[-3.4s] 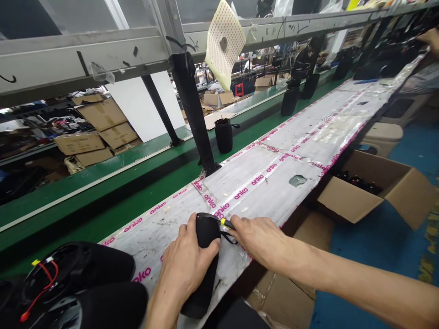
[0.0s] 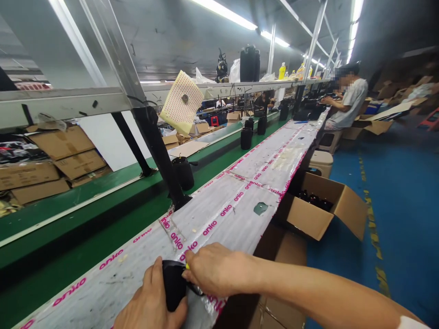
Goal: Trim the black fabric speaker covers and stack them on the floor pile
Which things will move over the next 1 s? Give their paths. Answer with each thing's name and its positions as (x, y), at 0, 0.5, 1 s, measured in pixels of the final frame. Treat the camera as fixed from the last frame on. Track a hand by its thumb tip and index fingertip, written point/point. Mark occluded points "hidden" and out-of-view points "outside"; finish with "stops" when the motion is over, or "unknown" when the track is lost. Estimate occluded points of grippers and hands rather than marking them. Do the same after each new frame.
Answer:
yellow and black utility knife: (188, 267) (197, 277) (217, 274)
black fabric speaker with strap: (174, 287) (173, 306) (170, 308)
left hand: (175, 292)/(162, 263) (176, 306)/(165, 264) (174, 303)/(161, 262)
right hand: (185, 280)/(193, 267) (190, 284)/(195, 281) (202, 249)/(207, 261)

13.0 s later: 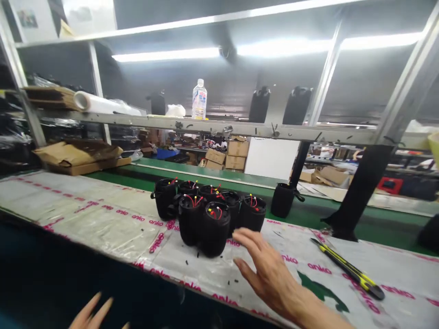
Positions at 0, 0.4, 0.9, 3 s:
black fabric speaker with wires: (191, 219) (193, 216) (197, 230) hidden
black fabric speaker with wires: (215, 228) (219, 228) (224, 231) hidden
right hand: (239, 263)/(231, 243) (230, 236)/(231, 227) (231, 240)/(236, 210) unknown

